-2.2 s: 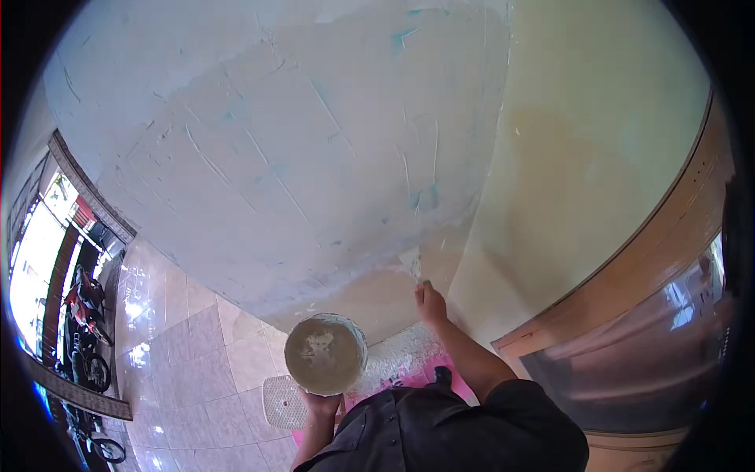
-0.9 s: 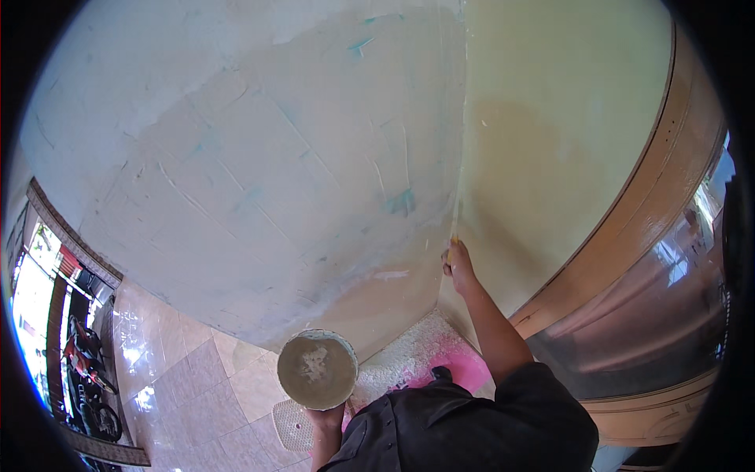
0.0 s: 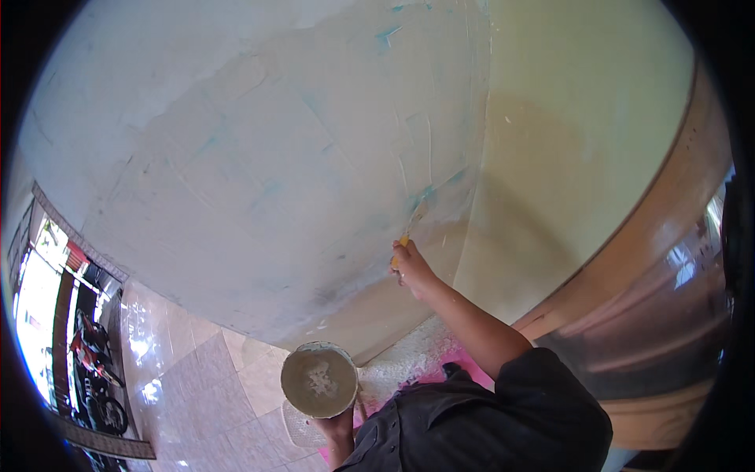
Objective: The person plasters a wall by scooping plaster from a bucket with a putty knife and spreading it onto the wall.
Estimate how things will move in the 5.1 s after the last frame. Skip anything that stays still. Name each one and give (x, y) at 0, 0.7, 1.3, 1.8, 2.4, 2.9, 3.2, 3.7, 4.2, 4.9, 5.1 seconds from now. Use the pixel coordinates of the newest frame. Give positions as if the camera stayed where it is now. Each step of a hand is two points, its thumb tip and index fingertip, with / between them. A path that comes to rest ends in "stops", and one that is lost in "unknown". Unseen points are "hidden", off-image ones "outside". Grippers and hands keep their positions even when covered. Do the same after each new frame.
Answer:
putty knife with yellow handle: (410, 225) (341, 311) (370, 277) (335, 330) (361, 264) (456, 229) (446, 217) (444, 230) (435, 201) (443, 204) (455, 252)
small round plaster bucket: (319, 380) (304, 379) (316, 373) (311, 384) (325, 370) (354, 347) (368, 336) (370, 324) (376, 324) (379, 324) (384, 323)
left hand: (303, 398)/(318, 377) (298, 393)/(307, 376) (304, 386)/(316, 370) (303, 391)/(313, 376) (320, 380)/(327, 367) (366, 355)/(361, 344) (383, 348)/(373, 339) (367, 334)/(372, 322) (381, 332)/(379, 323) (383, 333)/(381, 323) (396, 328)/(389, 318)
right hand: (394, 244)/(392, 250) (331, 326)/(335, 329) (356, 288)/(356, 293) (346, 347)/(350, 340) (374, 269)/(382, 259) (468, 233)/(470, 228) (457, 222)/(460, 216) (449, 239)/(449, 245) (444, 215)/(442, 221) (449, 215)/(448, 222) (459, 259)/(458, 264)

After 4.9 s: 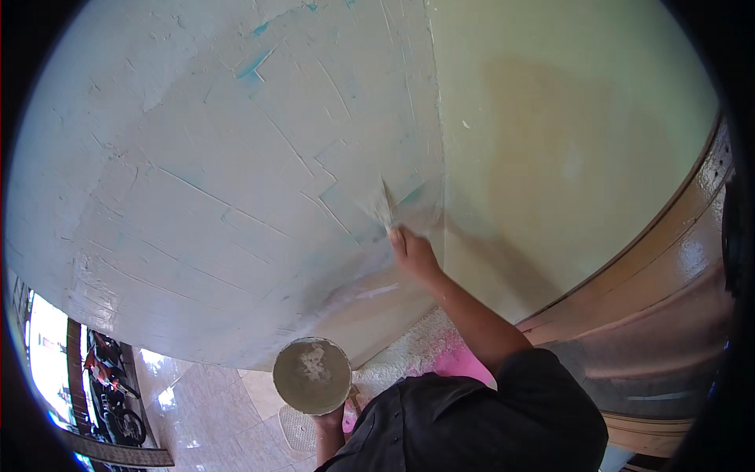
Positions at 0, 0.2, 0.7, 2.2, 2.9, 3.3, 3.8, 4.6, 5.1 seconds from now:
putty knife with yellow handle: (386, 216) (421, 274) (421, 266) (448, 235) (440, 256) (371, 35) (430, 209) (406, 199) (441, 259)
left hand: (314, 389)/(318, 372) (330, 385)/(327, 367) (319, 386)/(323, 368) (331, 385)/(327, 366) (305, 389)/(317, 374) (319, 388)/(322, 371) (333, 390)/(322, 371) (303, 390)/(314, 371) (329, 392)/(322, 372)
right hand: (392, 234)/(397, 240) (424, 285)/(427, 290) (431, 279)/(431, 281) (448, 257)/(449, 258) (440, 272)/(444, 269) (388, 81)/(403, 84) (428, 232)/(434, 228) (410, 222)/(418, 215) (437, 282)/(442, 277)

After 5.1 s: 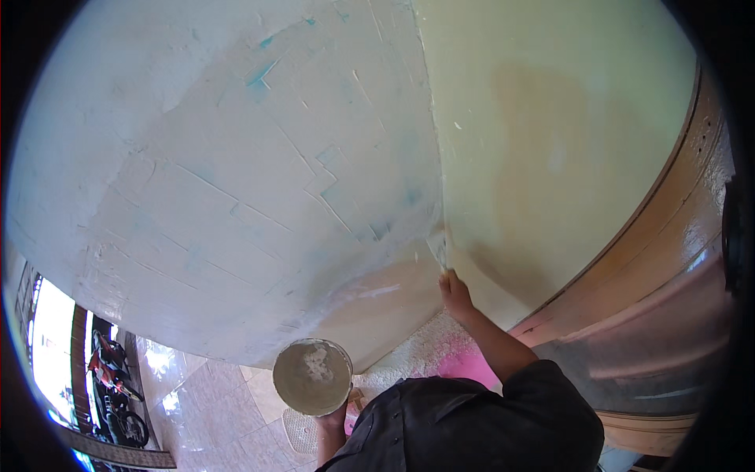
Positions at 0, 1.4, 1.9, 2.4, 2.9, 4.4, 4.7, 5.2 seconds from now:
putty knife with yellow handle: (442, 257) (405, 255) (416, 299) (332, 360) (284, 383) (324, 425) (319, 424) (324, 398)
small round plaster bucket: (313, 376) (312, 374) (315, 374) (310, 386) (278, 425) (316, 437) (319, 438) (298, 440)
left hand: (333, 386)/(325, 368) (325, 383)/(330, 369) (304, 385)/(318, 367) (287, 403)/(300, 384) (271, 439)/(276, 421) (317, 448)/(325, 443) (333, 451)/(340, 452) (337, 428)/(345, 428)
right hand: (439, 280)/(444, 275) (409, 275)/(416, 266) (424, 314)/(428, 311) (346, 359)/(352, 375) (299, 386)/(310, 394) (328, 426)/(336, 425) (324, 427)/(332, 423) (334, 405)/(339, 395)

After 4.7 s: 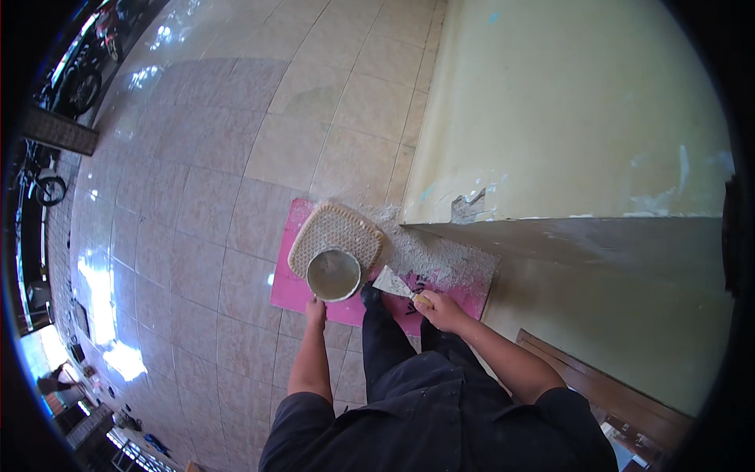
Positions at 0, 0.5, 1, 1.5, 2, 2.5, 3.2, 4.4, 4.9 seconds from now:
putty knife with yellow handle: (402, 290) (456, 277) (608, 279) (722, 279) (698, 255) (683, 247) hidden (702, 205) (720, 237)
small round plaster bucket: (334, 275) (348, 281) stops
left hand: (321, 294)/(323, 296) (378, 289)/(378, 291) (631, 286)/(639, 279) unknown
right hand: (416, 305)/(419, 301) (464, 296)/(469, 287) (607, 307)/(605, 294) (704, 308)/(714, 293) (680, 274)/(692, 264) (665, 270)/(675, 260) (711, 268)/(723, 270) (681, 231)/(691, 224) (696, 264)/(708, 259)

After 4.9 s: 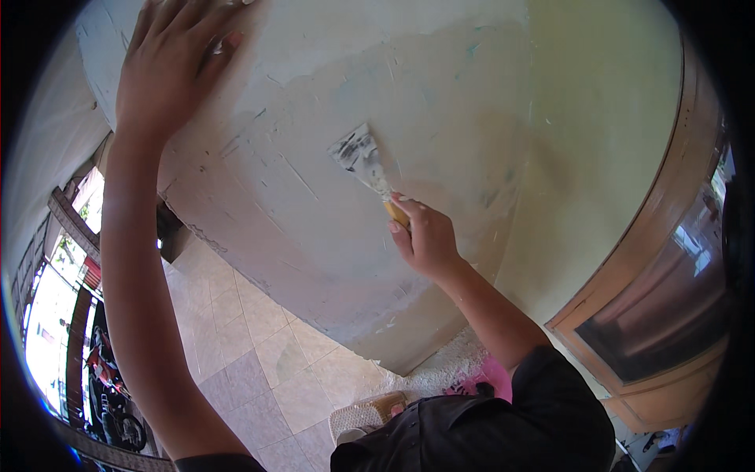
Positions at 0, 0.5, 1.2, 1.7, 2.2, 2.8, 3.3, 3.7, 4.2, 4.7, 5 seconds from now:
putty knife with yellow handle: (377, 179) (440, 239) (422, 143) (451, 237) (460, 258) (468, 224) (463, 174) (484, 186) (496, 224) (496, 264) (521, 243)
left hand: (238, 29)/outside (251, 31)/outside (230, 30)/outside (229, 31)/outside (261, 18)/outside unknown
right hand: (397, 228)/(398, 203) (446, 265)/(451, 245) (429, 182)/(439, 170) (451, 260)/(457, 250) (463, 274)/(468, 265) (472, 242)/(476, 233) (469, 196)/(475, 189) (489, 200)/(493, 194) (502, 241)/(505, 236) (503, 278)/(505, 275) (526, 261)/(528, 259)

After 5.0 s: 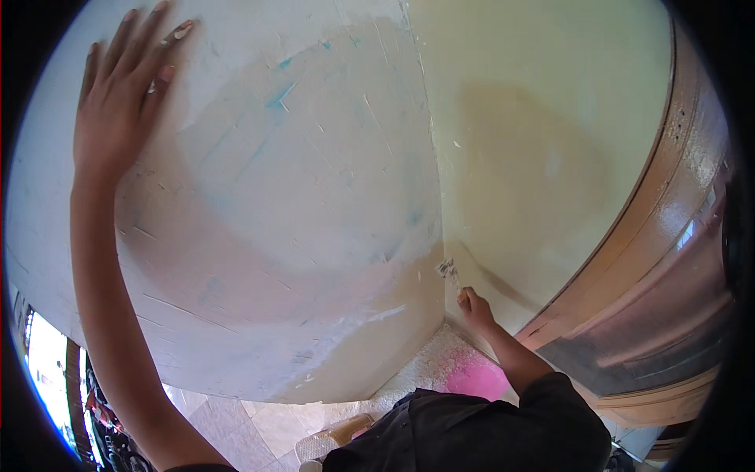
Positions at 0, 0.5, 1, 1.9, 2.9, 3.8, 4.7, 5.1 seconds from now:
putty knife with yellow handle: (453, 278) (388, 75) (441, 195) (429, 182) (375, 242) (174, 337) (223, 363) (186, 332)
left hand: (174, 71)/(180, 26) (176, 66)/(187, 24) (182, 59)/(191, 17) (189, 53)/(195, 15) (383, 296)/(371, 292) (201, 367)/(192, 358) (244, 381)/(250, 367) (206, 355)/(220, 347)
right hand: (459, 299)/(463, 294) (410, 115)/(419, 105) (446, 223)/(452, 214) (431, 206)/(438, 203) (415, 256)/(386, 287) (115, 102)/(105, 73) (89, 106)/(81, 56) (95, 109)/(87, 58)

